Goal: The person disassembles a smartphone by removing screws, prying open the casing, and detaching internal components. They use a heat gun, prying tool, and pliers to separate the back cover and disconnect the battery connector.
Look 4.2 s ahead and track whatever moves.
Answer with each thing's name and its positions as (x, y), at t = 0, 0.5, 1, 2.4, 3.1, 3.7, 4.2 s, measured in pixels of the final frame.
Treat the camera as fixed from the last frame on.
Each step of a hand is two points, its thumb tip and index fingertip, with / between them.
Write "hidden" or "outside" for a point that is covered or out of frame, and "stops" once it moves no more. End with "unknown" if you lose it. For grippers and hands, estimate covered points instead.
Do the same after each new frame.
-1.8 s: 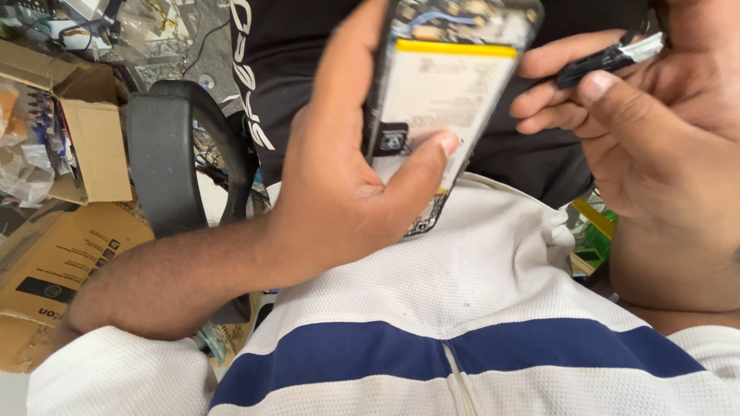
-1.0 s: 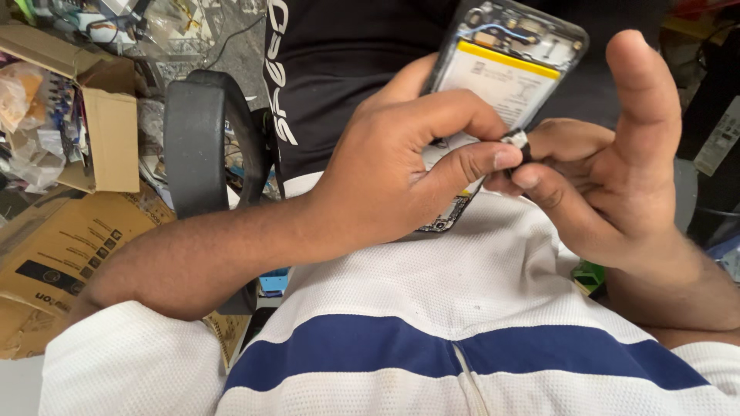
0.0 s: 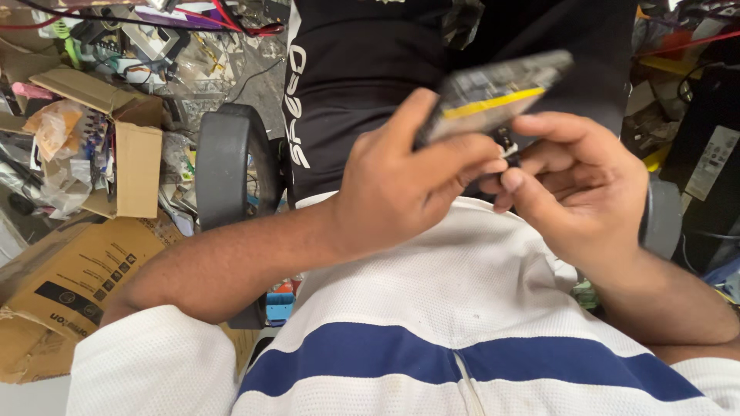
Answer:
opened smartphone with exposed white battery: (486, 116) (485, 127) (426, 95) (454, 129) (466, 136) (461, 133) (478, 175)
small black speaker module: (509, 158) (498, 189) (583, 179) (573, 153) hidden hidden hidden
black and white tape strip: (505, 146) (505, 177) (466, 111) (493, 132) (500, 151) (594, 147) outside
left hand: (493, 170)/(489, 150) (501, 185)/(485, 168) (458, 128)/(444, 116) (472, 151)/(469, 142) (477, 164)/(480, 154) (485, 163)/(489, 144) (483, 218)/(486, 202)
right hand: (507, 175)/(522, 121) (480, 202)/(522, 175) (571, 167)/(575, 178) (549, 179)/(685, 120) (584, 156)/(567, 176) (596, 151)/(615, 156) outside/(682, 31)

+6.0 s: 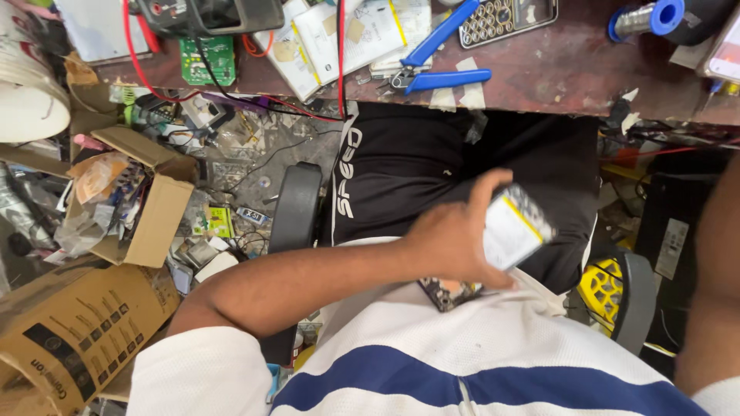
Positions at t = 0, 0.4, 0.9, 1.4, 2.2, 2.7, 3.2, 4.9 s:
opened smartphone with exposed white battery: (497, 240) (526, 194) (606, 149) (665, 113) (581, 98) (568, 76) stops
blue-handled cutting pliers: (430, 64) (430, 64) (430, 64) (430, 64) (444, 45) (457, 55) (475, 70) (475, 70)
left hand: (508, 283)/(500, 170) (489, 230)/(512, 140) (530, 167)/(596, 99) (591, 140)/(682, 64) (457, 86)/(453, 59) outside outside unknown

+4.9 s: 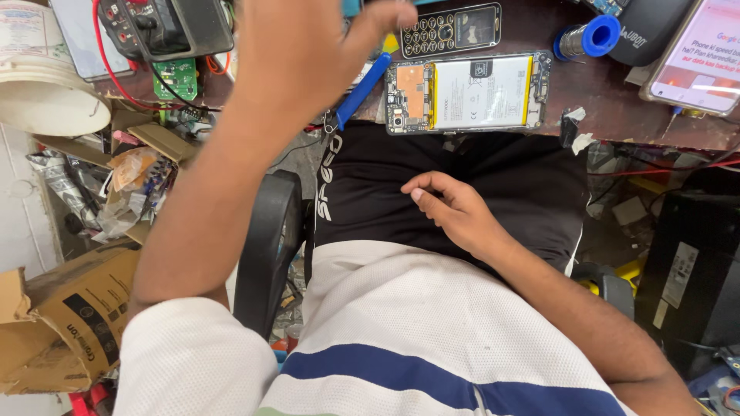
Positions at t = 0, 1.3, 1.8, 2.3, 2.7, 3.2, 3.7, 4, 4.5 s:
small black phone body with green circuit board: hidden (451, 113) (403, 113) (456, 194) (466, 191) (480, 197) (476, 235) (498, 214) (473, 207)
right hand: (415, 196)/(405, 195) (451, 218)/(443, 204) (436, 245)/(430, 231) (483, 222)/(471, 204) (501, 202)/(475, 203) (505, 230)/(491, 202) (477, 246)/(469, 209) (483, 241)/(463, 215) (476, 236)/(457, 223)

